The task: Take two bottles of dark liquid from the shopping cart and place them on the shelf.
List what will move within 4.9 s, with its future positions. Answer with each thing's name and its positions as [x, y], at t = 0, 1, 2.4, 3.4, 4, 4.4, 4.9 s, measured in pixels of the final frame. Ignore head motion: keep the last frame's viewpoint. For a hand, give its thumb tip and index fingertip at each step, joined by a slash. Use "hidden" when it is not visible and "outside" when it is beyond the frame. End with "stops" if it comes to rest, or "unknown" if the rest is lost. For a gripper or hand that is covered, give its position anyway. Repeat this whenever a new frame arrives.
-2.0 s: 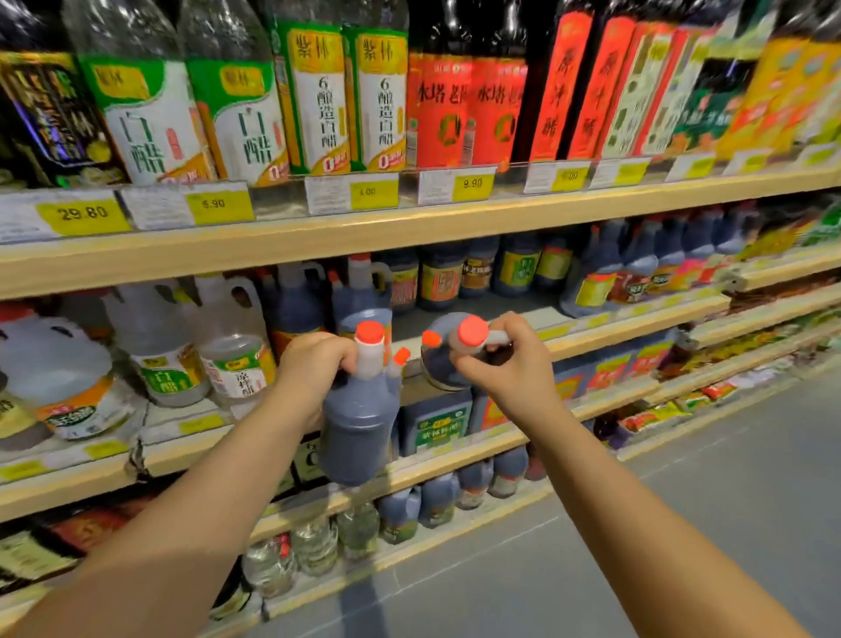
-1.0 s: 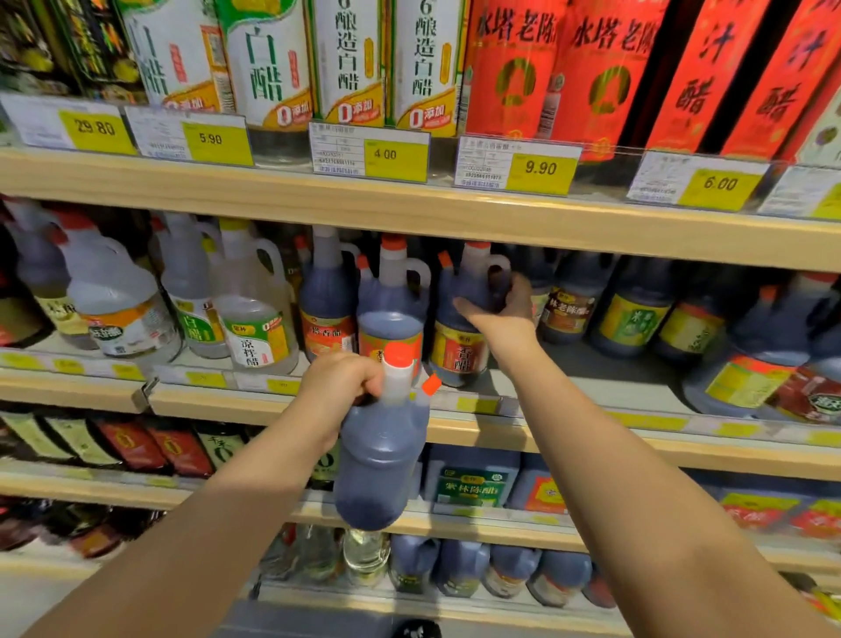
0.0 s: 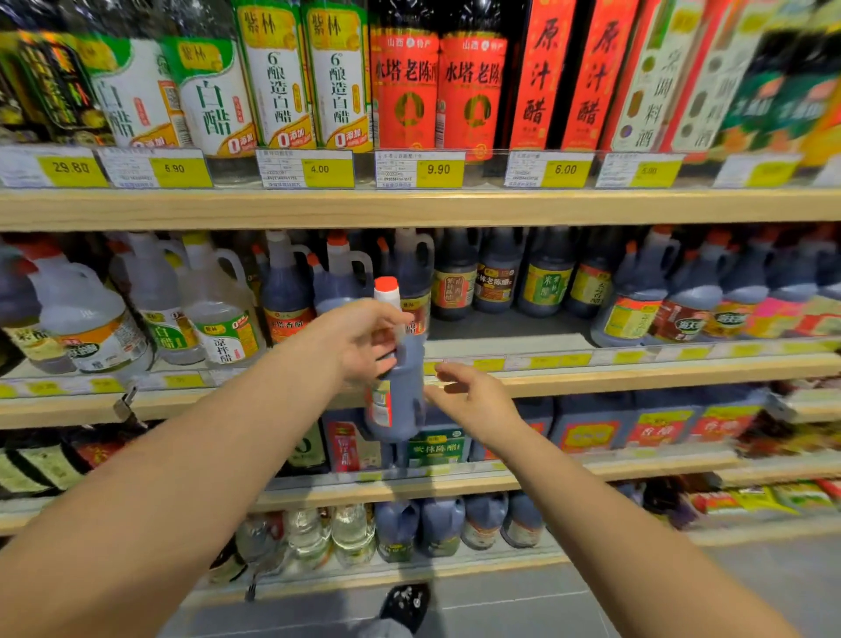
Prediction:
dark vinegar jug with red and cream label: [394, 368] [471, 293] [447, 304] stops
left hand: [415, 325]/[420, 316] [392, 341]/[399, 332] outside outside unknown
right hand: [423, 389]/[432, 369] [454, 323]/[481, 287] [47, 590]/[53, 587] outside outside outside outside

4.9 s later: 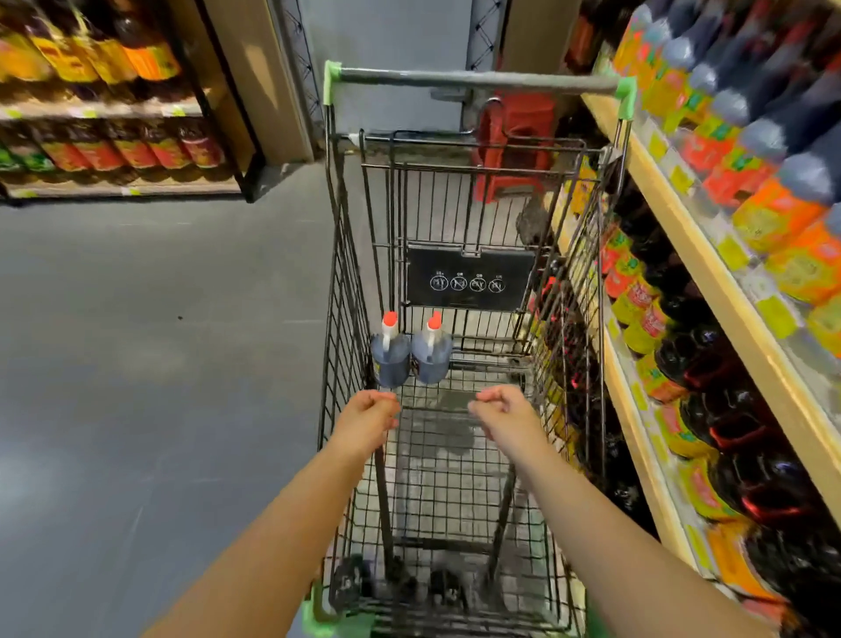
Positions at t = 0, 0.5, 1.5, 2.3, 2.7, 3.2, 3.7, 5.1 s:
dark vinegar jug with brown label: [431, 351] [431, 351] [552, 436] hidden hidden hidden hidden hidden
dark vinegar jug with green and yellow label: [389, 351] [390, 340] [493, 379] hidden hidden hidden hidden hidden
left hand: [393, 400]/[401, 398] [398, 344]/[385, 347] [509, 359]/[503, 364] unknown
right hand: [469, 403]/[475, 398] [441, 366]/[446, 363] [577, 425]/[578, 446] unknown

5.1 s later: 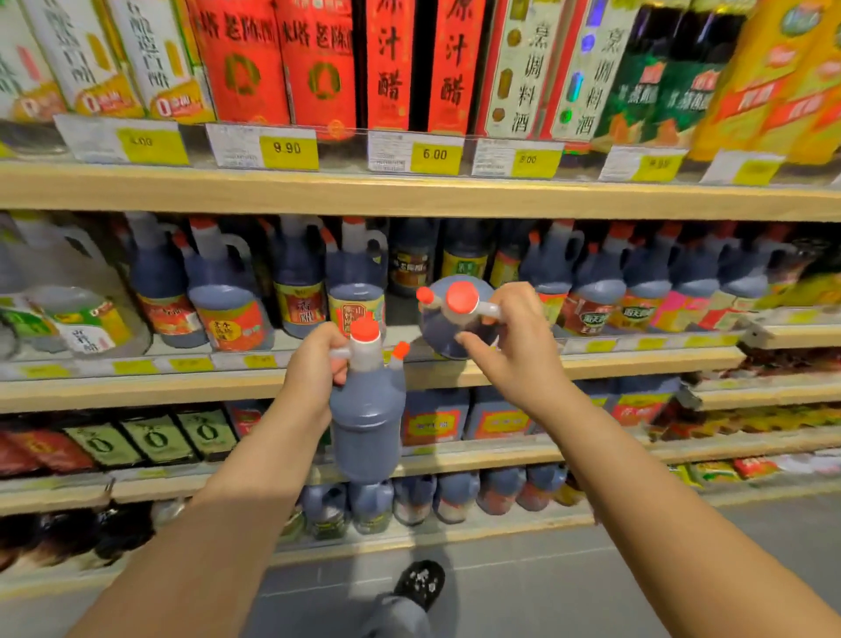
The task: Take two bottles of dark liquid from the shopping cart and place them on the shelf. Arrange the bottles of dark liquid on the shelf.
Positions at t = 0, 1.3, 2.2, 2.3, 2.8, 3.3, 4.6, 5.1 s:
dark vinegar jug with brown label: [457, 316] [418, 275] [448, 249] [448, 249] [448, 249] [440, 265] [429, 275] [429, 278]
dark vinegar jug with green and yellow label: [367, 405] [390, 367] [496, 298] [487, 290] [473, 291] [479, 284] [484, 274] [484, 274]
left hand: [341, 341]/[331, 355] [370, 320]/[369, 341] [487, 286]/[496, 295] [461, 280]/[464, 286] [440, 297]/[431, 287] [441, 295]/[430, 240] [449, 298]/[441, 256] [439, 312]/[442, 265]
right hand: [464, 331]/[487, 323] [425, 285]/[437, 258] [478, 336]/[511, 288] [476, 326]/[506, 281] [462, 322]/[488, 291] [473, 323]/[485, 274] [470, 321]/[478, 259] [478, 318]/[482, 267]

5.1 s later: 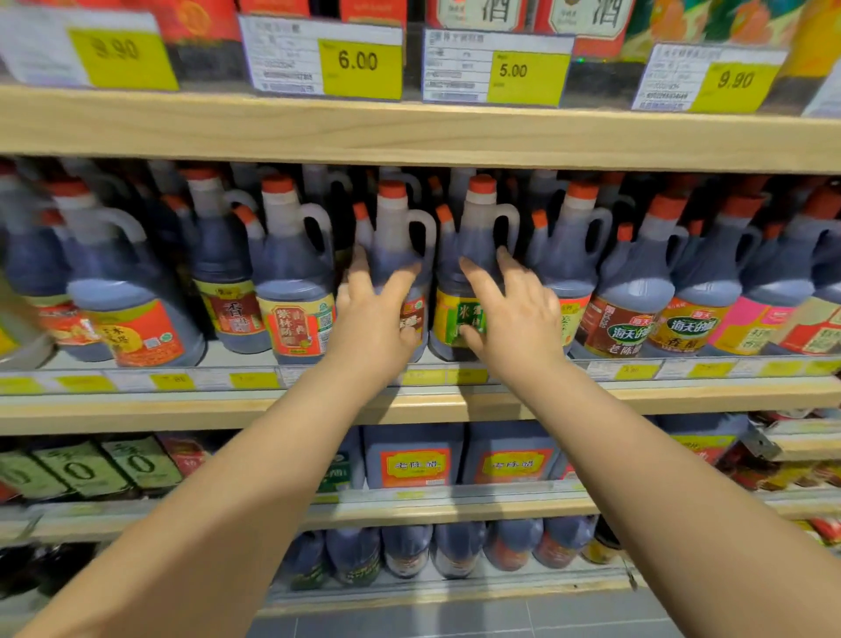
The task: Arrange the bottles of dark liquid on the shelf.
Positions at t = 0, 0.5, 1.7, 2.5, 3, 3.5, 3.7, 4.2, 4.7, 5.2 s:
dark vinegar jug with yellow and dark red label: [226, 270] [226, 270] [228, 271] [245, 284] stops
dark vinegar jug with red and cream label: [293, 276] [293, 276] [313, 272] stops
dark vinegar jug with red label: [46, 270] [46, 270] [46, 270] [46, 270] [73, 258] [64, 265] [65, 264] [61, 274] stops
dark vinegar jug with orange label: [125, 283] [125, 283] [125, 283] [125, 283] [142, 275] [147, 272] [147, 271] [141, 277] stops
left hand: [408, 320]/[413, 256] [238, 317]/[219, 246] [266, 310]/[251, 252] [39, 328]/[25, 264] [111, 306]/[96, 230] [97, 317]/[87, 244] [102, 317]/[84, 237] outside outside outside
right hand: [465, 330]/[469, 261] [307, 342]/[313, 278] [302, 335]/[309, 262] [110, 334]/[119, 277] [113, 355]/[124, 275] [130, 322]/[123, 246] [139, 320]/[119, 246] outside outside outside

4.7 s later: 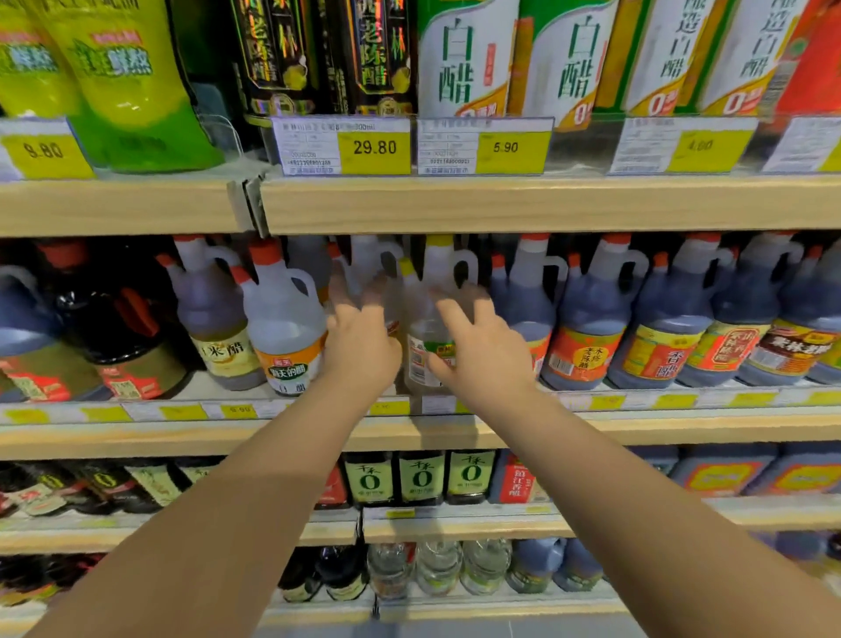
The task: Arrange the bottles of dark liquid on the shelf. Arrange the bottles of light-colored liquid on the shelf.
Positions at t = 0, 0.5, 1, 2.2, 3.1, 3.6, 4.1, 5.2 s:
pale rice vinegar jug with cream label: [217, 316] [217, 316] [217, 316] [206, 308] [207, 312] [205, 310] [198, 322] [198, 322]
left hand: [381, 334]/[371, 302] [395, 327]/[376, 269] [399, 338]/[391, 277] [220, 362]/[193, 302] [238, 358]/[222, 293] [236, 363]/[223, 290] outside outside
right hand: [431, 346]/[439, 295] [416, 365]/[429, 310] [422, 339]/[428, 279] [265, 358]/[263, 297] [267, 346]/[268, 284] [271, 346]/[265, 288] outside/[39, 444] outside

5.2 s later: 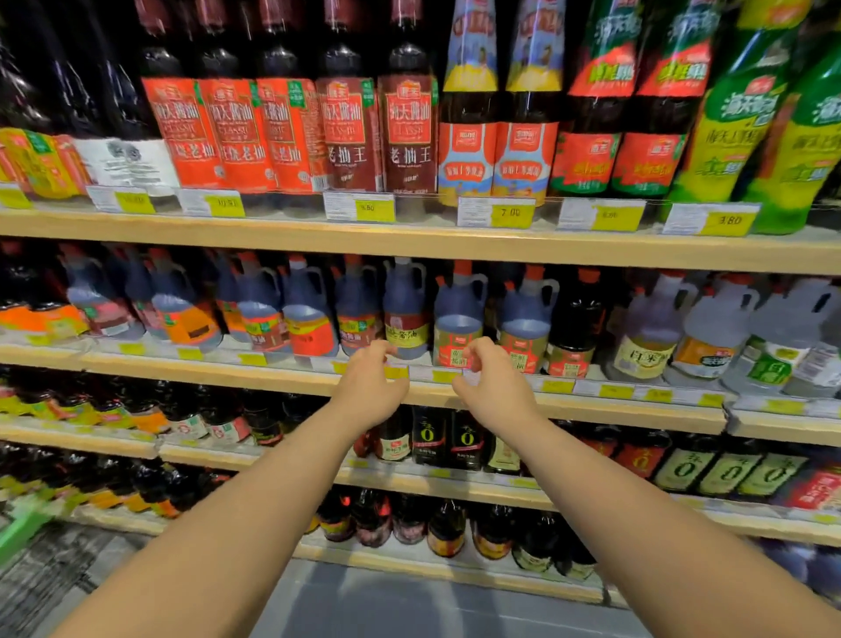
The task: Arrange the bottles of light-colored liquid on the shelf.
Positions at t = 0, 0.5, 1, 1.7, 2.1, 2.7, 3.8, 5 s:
dark soy sauce jug with red and yellow label: [307, 309] [307, 309] [307, 309] [307, 309] [307, 309] [307, 309] [303, 302] [289, 300]
left hand: [404, 377]/[396, 349] [376, 335]/[361, 303] [379, 324]/[370, 272] [381, 324]/[375, 286] [381, 330]/[374, 286] [384, 333]/[378, 284] [283, 325]/[280, 286] [201, 326]/[190, 285]
right hand: [455, 375]/[464, 361] [405, 334]/[409, 305] [387, 314]/[394, 262] [389, 328]/[398, 273] [391, 332]/[398, 276] [393, 327]/[397, 277] [299, 326]/[299, 283] [221, 294]/[223, 254]

